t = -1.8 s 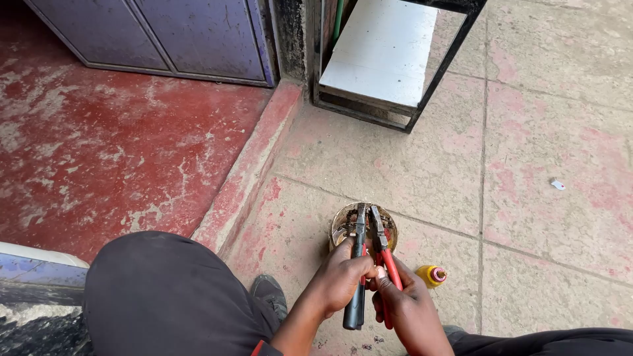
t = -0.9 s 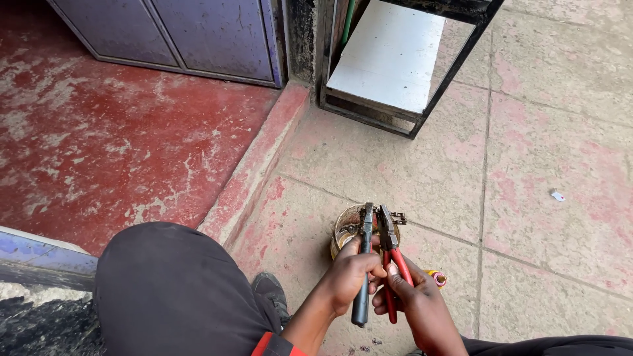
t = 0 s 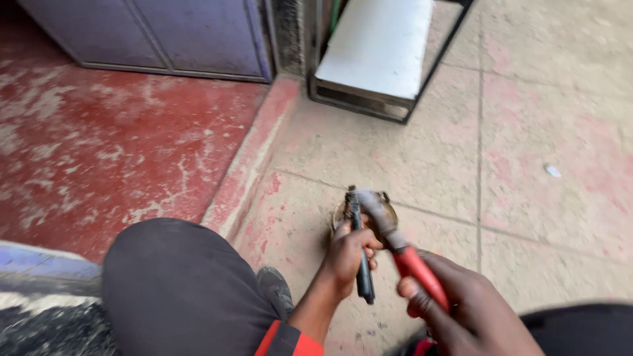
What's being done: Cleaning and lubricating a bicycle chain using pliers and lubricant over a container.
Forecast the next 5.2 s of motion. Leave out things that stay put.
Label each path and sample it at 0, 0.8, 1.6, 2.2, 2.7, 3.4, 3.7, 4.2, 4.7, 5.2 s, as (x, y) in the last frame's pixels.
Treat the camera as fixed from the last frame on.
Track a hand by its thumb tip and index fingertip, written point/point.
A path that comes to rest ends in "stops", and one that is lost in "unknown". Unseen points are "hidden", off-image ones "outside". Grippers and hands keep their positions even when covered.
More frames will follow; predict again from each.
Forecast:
black-handled pliers: (360, 246) (365, 243) (399, 255) (398, 266) (393, 265) (390, 266) (388, 262) stops
red-handled pliers: (408, 262) hidden (425, 255) (423, 259) (417, 262) (412, 262) stops
bicycle chain: (351, 198) (370, 194) (403, 201) (403, 208) (403, 211) stops
left hand: (375, 244)/(373, 229) (392, 245)/(383, 223) (418, 266)/(408, 248) (417, 275)/(409, 257) (412, 274)/(403, 259) (405, 273)/(391, 253) (402, 272)/(382, 241) (402, 267)/(376, 239) (403, 263)/(384, 241) (405, 265)/(397, 250)

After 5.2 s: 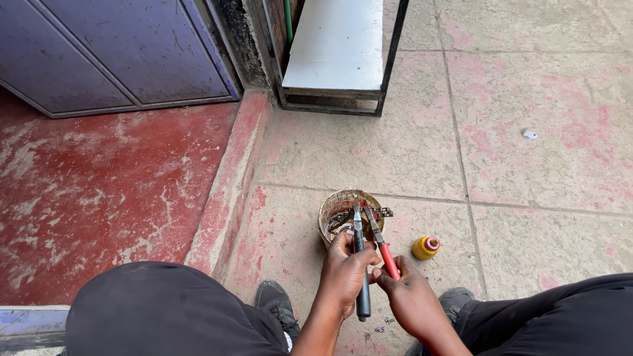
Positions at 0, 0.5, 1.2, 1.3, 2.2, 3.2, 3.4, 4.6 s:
black-handled pliers: (360, 255) (369, 246) stops
red-handled pliers: (385, 252) (400, 244) (395, 249) stops
bicycle chain: (364, 209) (385, 200) (378, 205) (375, 204) (378, 202) (376, 202) stops
left hand: (376, 257)/(366, 244) (382, 253)/(382, 233) (379, 271)/(368, 250) (376, 274)/(356, 239) (378, 271)/(384, 240) (380, 267)/(377, 249) (365, 270)/(354, 234) (374, 269)/(358, 234)
right hand: (376, 270)/(390, 280) (387, 260)/(399, 272) (390, 279)/(402, 275) (393, 278)/(400, 270) (392, 285)/(388, 268) (389, 284)/(385, 265) (401, 280)/(398, 275) (399, 282)/(397, 275)

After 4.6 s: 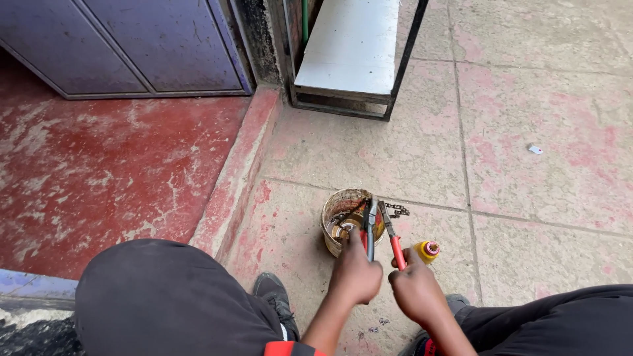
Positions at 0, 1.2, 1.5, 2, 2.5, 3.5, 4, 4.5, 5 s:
left hand: (376, 265)/(362, 230) (378, 269)/(384, 243) (376, 268)/(363, 235) (373, 268)/(361, 234) (374, 265)/(361, 231) (373, 265)/(361, 235) (371, 268)/(354, 232) (371, 270)/(361, 239) (370, 269)/(366, 238)

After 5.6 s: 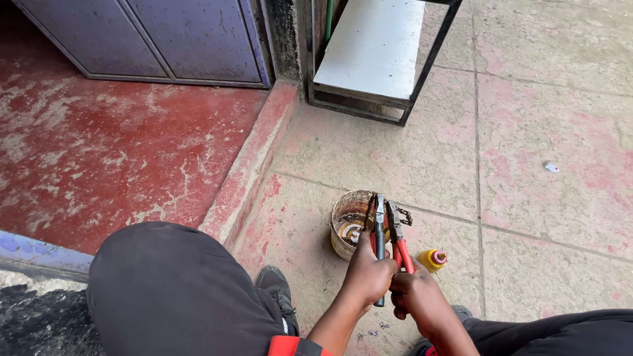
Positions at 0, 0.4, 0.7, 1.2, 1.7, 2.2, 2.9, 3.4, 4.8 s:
bicycle chain: (387, 203) (381, 205) (377, 212) (377, 212) (375, 212) (376, 214) (378, 213) (378, 214) (384, 208)
left hand: (392, 262)/(388, 240) (387, 266)/(383, 245) (384, 266)/(380, 248) (388, 264)/(381, 248) (388, 264)/(380, 249) (389, 263)/(379, 252) (386, 269)/(381, 252) (388, 268)/(380, 253) (390, 269)/(388, 245)

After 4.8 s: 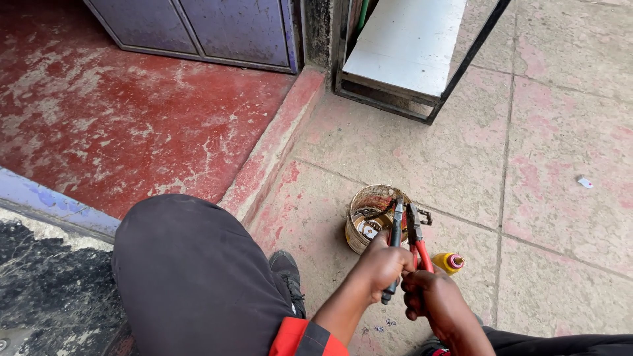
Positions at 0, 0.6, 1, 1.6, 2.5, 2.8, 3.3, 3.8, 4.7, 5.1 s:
red-handled pliers: (417, 247) (418, 245) (424, 239) (421, 249) (427, 251) (424, 250) (424, 246) (429, 247) (442, 245) (442, 248)
bicycle chain: (407, 205) (410, 204) (412, 194) (407, 198) (408, 203) (406, 203) (403, 198) (410, 202) (423, 192) (419, 195)
left hand: (408, 266)/(406, 243) (393, 268)/(381, 232) (404, 262)/(411, 232) (406, 266)/(411, 234) (408, 277)/(402, 249) (406, 277)/(388, 246) (397, 270)/(374, 233) (404, 283)/(390, 245) (422, 278)/(422, 235) (411, 265)/(422, 230)
right hand: (408, 280)/(413, 279) (416, 274)/(424, 278) (413, 270)/(408, 263) (412, 260)/(404, 276) (416, 271)/(411, 261) (412, 278)/(410, 257) (418, 277)/(427, 241) (424, 287)/(423, 245) (425, 283)/(425, 244) (425, 283)/(425, 256)

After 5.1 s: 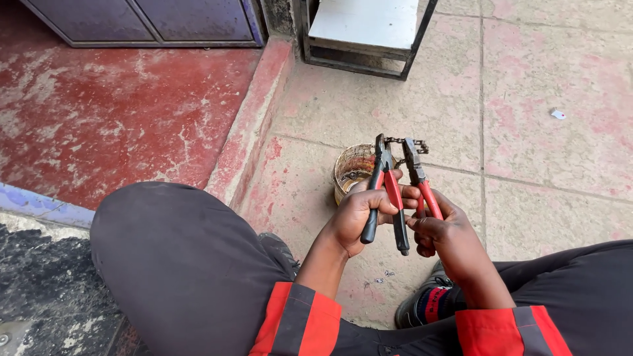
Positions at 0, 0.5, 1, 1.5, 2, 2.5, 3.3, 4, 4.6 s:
red-handled pliers: (423, 188) (418, 190) (414, 192) (408, 197) (401, 192) (413, 189) (409, 189) (402, 194) (409, 195)
bicycle chain: (396, 140) (395, 146) (390, 147) (391, 154) (385, 152) (396, 148) (390, 148) (385, 154) (386, 155)
left hand: (396, 207)/(403, 175) (399, 220)/(398, 191) (401, 216)/(396, 188) (398, 228)/(384, 198) (393, 221)/(376, 194) (402, 207)/(394, 193) (391, 215)/(382, 204) (396, 219)/(386, 204) (382, 214)/(387, 205)
right hand: (412, 223)/(409, 199) (410, 229)/(406, 195) (405, 231)/(400, 199) (403, 226)/(401, 222) (400, 221)/(402, 216) (403, 222)/(408, 215) (404, 222)/(409, 205) (401, 230)/(401, 213) (408, 212)/(414, 212)

